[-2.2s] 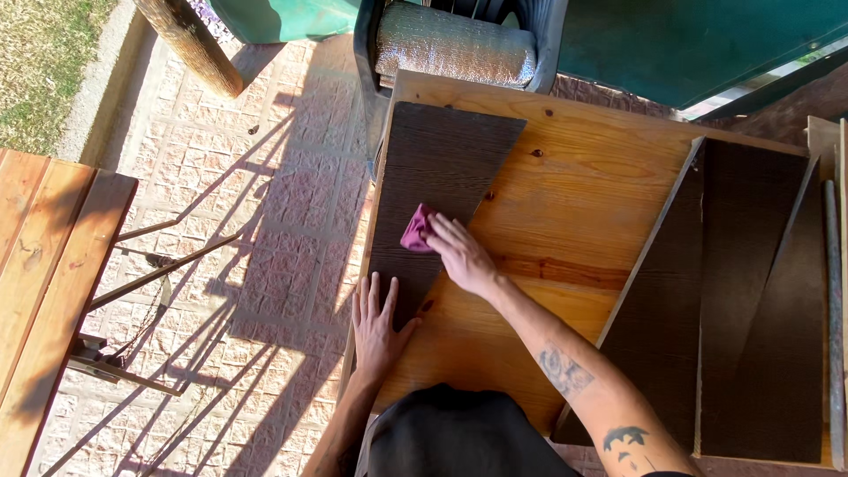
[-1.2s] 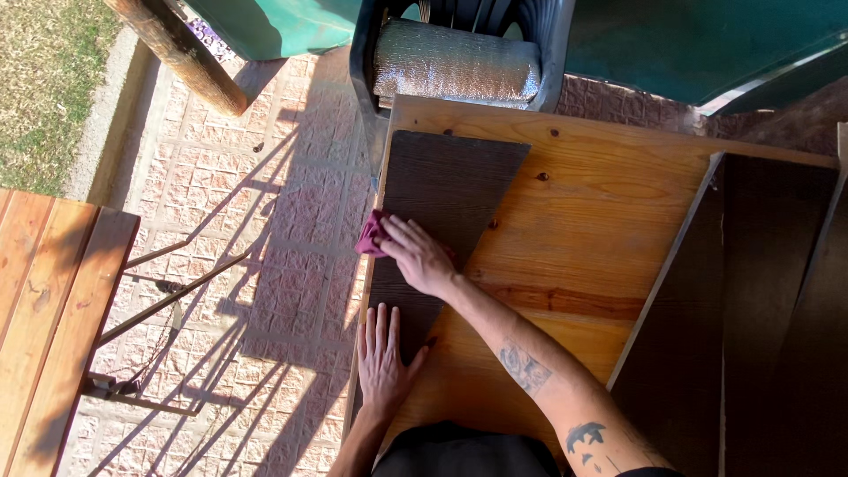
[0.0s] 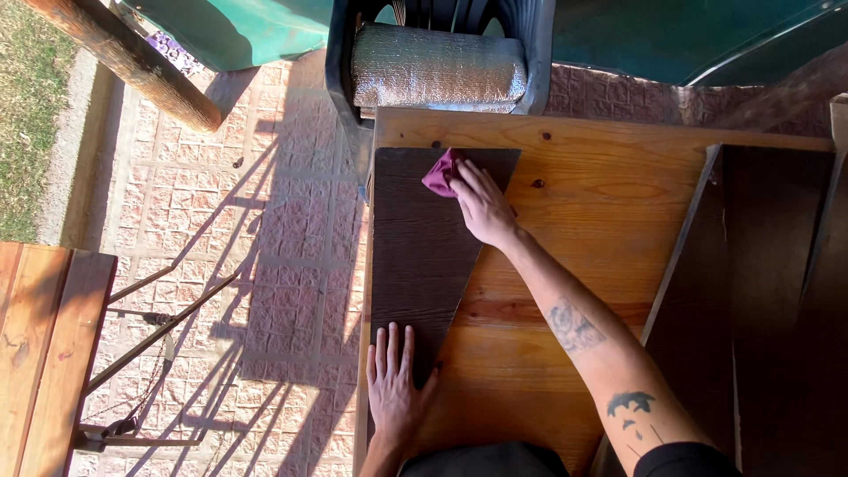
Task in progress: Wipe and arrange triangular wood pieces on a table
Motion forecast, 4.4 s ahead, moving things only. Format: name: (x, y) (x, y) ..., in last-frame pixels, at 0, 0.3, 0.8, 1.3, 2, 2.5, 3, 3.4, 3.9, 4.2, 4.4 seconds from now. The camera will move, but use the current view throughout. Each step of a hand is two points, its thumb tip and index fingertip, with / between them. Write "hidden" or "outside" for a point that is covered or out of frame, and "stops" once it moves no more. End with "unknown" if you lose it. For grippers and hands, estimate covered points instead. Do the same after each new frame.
purple cloth: (443, 174) (380, 160) (456, 177) (378, 229) (368, 280) (407, 291) (383, 405) (370, 381) (391, 424) (452, 399) (495, 401)
left hand: (435, 370)/(409, 328) (436, 370)/(410, 328) (436, 371)/(407, 329) (437, 370)/(408, 329) (433, 379)/(404, 345) (407, 433)/(384, 402) (399, 443)/(346, 424) (404, 450)/(344, 421) outside/(373, 430) (449, 455)/(442, 424) (494, 442)/(490, 410)
right hand: (460, 196)/(449, 178) (400, 180)/(380, 161) (476, 200)/(463, 177) (403, 248)/(381, 232) (390, 306)/(369, 292) (430, 324)/(408, 309) (413, 433)/(384, 433) (404, 406)/(371, 405) (416, 459)/(391, 462) (485, 448)/(467, 434) (530, 456)/(516, 439)

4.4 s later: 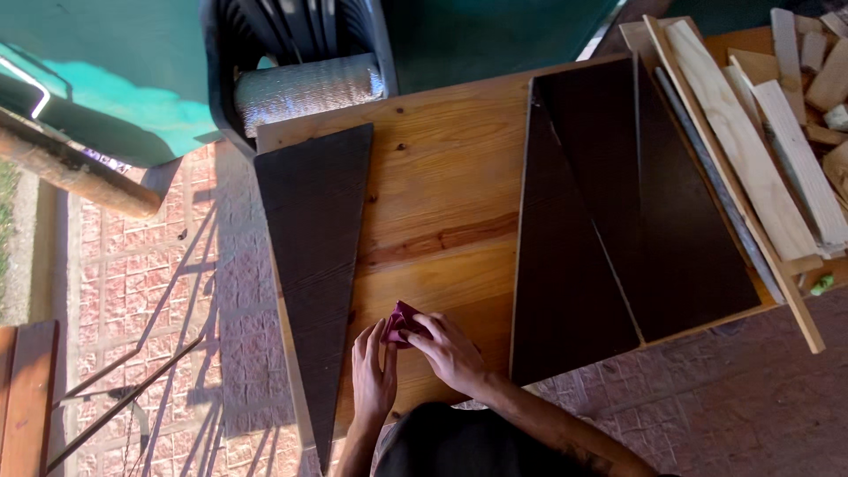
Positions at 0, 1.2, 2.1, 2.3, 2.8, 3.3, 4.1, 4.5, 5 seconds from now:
purple cloth: (401, 325) (754, 206) (771, 226) stops
dark triangular wood panel: (315, 245) (315, 245) (315, 245) (315, 245) (315, 245) (315, 240) (318, 229) (402, 200) (479, 192)
left hand: (390, 345)/(382, 321) (678, 268)/(673, 242) (588, 294)/(571, 271) (521, 309)/(502, 288) (327, 340)/(306, 323) (301, 270)/(282, 275) (292, 222)/(289, 240) (371, 203)/(366, 212) (443, 206)/(437, 212)
right hand: (419, 343)/(401, 330) (766, 224)/(764, 208) (649, 279)/(632, 261) (583, 292)/(567, 275) (390, 316)/(381, 293) (319, 289)/(348, 273) (343, 249)/(360, 234) (441, 227)/(451, 215) (510, 238)/(520, 224)

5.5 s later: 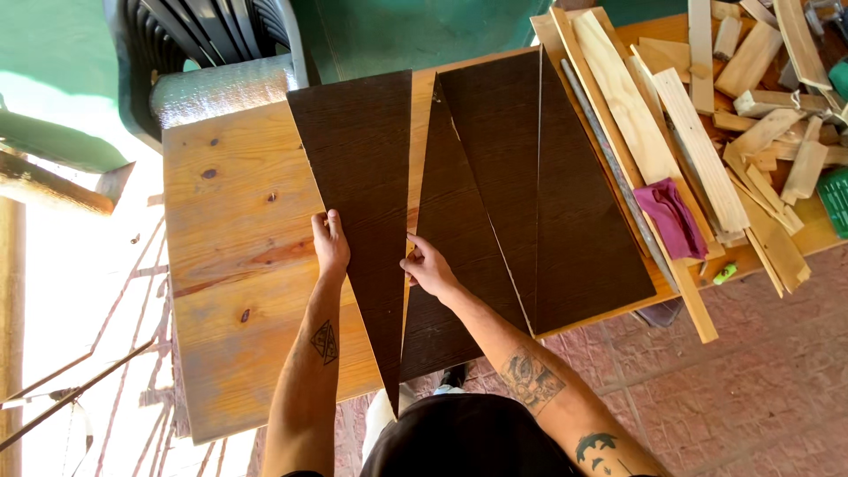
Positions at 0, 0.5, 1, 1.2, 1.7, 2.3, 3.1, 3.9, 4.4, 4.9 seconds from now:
dark triangular wood panel: (366, 192) (372, 183) (376, 182) (377, 181) (375, 179) (376, 178) (396, 186) (389, 188) (391, 179) (391, 179)
left hand: (330, 208)/(330, 214) (341, 199)/(344, 205) (346, 198)/(346, 205) (347, 196)/(344, 206) (339, 194)/(338, 209) (368, 258)/(345, 242) (383, 275)/(355, 263) (370, 244)/(337, 227) (384, 305)/(356, 285) (399, 315)/(377, 292)
right hand: (401, 263)/(408, 234) (399, 250)/(409, 230) (410, 242)/(414, 227) (414, 249)/(417, 234) (416, 263)/(416, 249) (439, 290)/(432, 276) (591, 225)/(595, 205) (593, 213)/(604, 200) (596, 236)/(607, 213) (595, 240)/(607, 216)

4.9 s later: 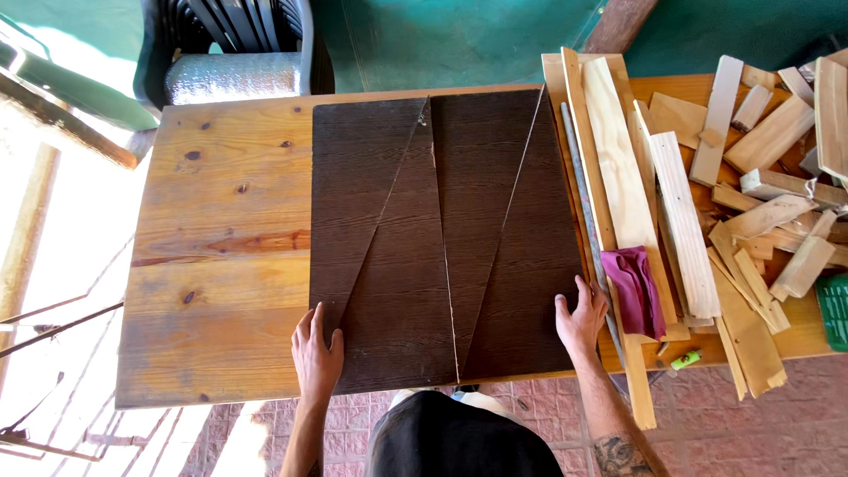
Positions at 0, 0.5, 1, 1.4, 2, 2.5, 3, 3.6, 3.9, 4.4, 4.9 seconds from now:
left hand: (337, 331)/(320, 304) (434, 367)/(432, 327) (464, 361)/(464, 315) (462, 366)/(460, 313) (463, 373)/(464, 311) (464, 373)/(464, 311) (461, 377)/(465, 311) (460, 379)/(465, 312) (460, 378)/(464, 312) (461, 378)/(464, 313) (458, 377)/(459, 324)
right hand: (559, 297)/(577, 274) (487, 333)/(497, 301) (466, 344)/(474, 308) (464, 347)/(471, 308) (461, 358)/(470, 307) stops

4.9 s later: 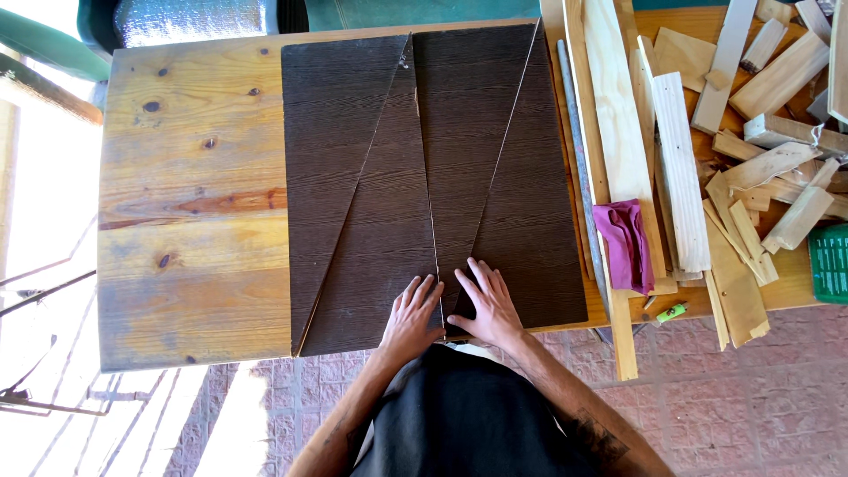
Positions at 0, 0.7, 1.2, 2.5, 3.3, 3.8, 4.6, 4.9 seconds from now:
dark triangular wood panel: (327, 148) (327, 148) (327, 148) (323, 145) (294, 146) (263, 247) (147, 174) (151, 166)
left hand: (443, 335)/(443, 283) (407, 338)/(395, 304) (301, 291)/(286, 269) (312, 187)/(290, 157) (234, 180)/(244, 182) (205, 298)/(218, 291) (81, 198)/(81, 184) (95, 183)/(97, 170)
right hand: (448, 322)/(456, 271) (487, 309)/(490, 281) (422, 256)/(426, 229) (317, 156)/(352, 152) (327, 170)/(342, 173) (285, 262)/(294, 239) (171, 195)/(205, 175) (161, 169)/(205, 158)

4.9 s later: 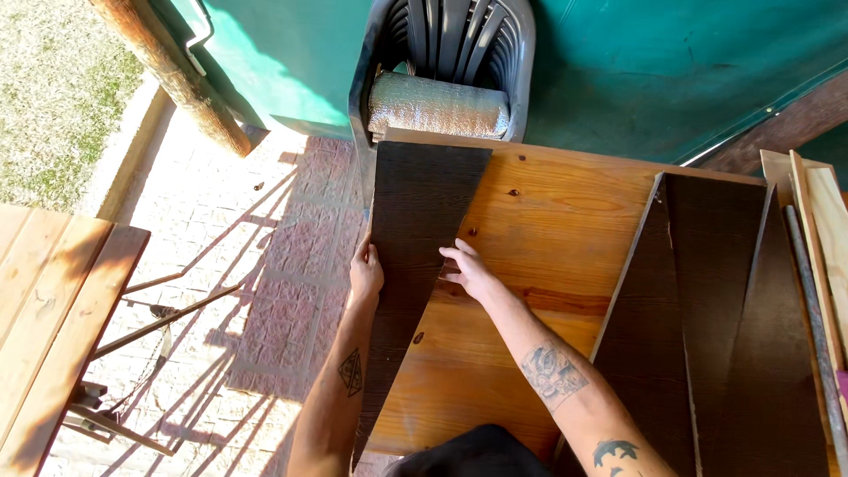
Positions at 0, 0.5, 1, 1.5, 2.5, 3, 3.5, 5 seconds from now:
dark triangular wood panel with chipped tip: (645, 355) (645, 355) (645, 355) (645, 355) (645, 355) (656, 369) (648, 368) (681, 353)
left hand: (371, 244)/(369, 231) (377, 238)/(375, 226) (369, 246)/(373, 224) (391, 272)/(383, 247) (600, 340)/(604, 322) (633, 345)/(616, 306) (613, 342)/(583, 314) (620, 339)/(620, 316)
right hand: (437, 245)/(456, 237) (437, 236)/(459, 233) (432, 239)/(455, 236) (446, 255)/(459, 246) (701, 356)/(700, 341) (678, 381)/(685, 340) (676, 380)/(692, 347) (724, 360)/(711, 331)

